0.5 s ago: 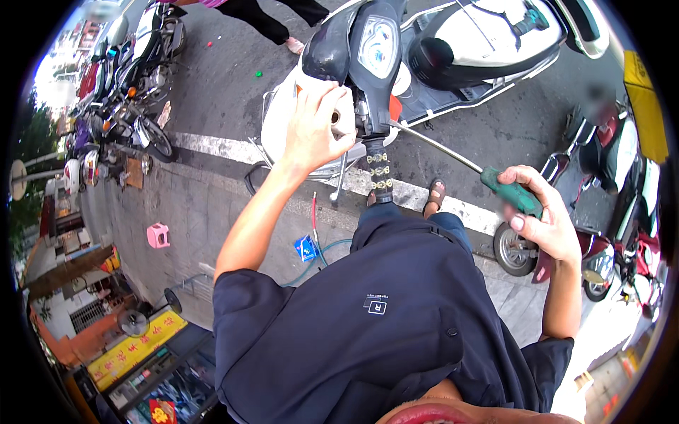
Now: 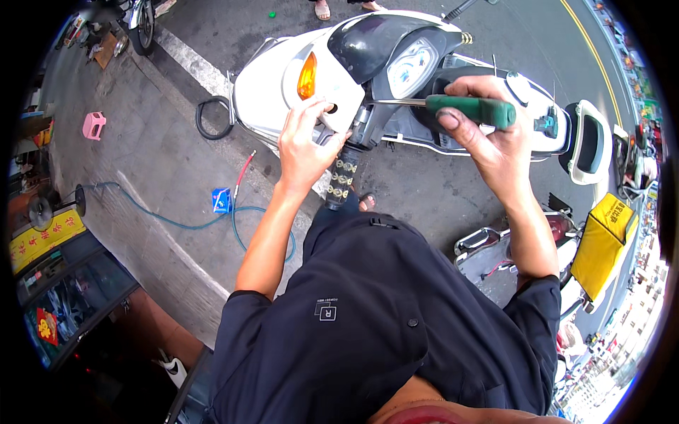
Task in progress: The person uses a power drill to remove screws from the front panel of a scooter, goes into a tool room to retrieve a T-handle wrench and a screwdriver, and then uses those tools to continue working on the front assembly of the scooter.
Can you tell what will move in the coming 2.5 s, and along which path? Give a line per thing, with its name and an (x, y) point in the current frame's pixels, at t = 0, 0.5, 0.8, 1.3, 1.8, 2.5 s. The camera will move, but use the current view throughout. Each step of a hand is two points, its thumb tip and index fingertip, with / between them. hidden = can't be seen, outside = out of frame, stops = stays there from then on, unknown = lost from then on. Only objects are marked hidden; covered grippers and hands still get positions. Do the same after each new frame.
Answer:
green-handled screwdriver: (451, 107) (415, 33) (416, 33) (405, 35) (370, 23) (339, 17)
left hand: (345, 130)/(330, 104) (341, 132)/(316, 111) (342, 127)/(311, 115) (339, 138)/(314, 111) (415, 29)/outside (356, 6)/(338, 7)
right hand: (437, 119)/(453, 96) (360, 50)/(368, 52) (366, 44)/(370, 56) (355, 42)/(360, 55) (340, 55)/(335, 30) (491, 122)/(500, 122)

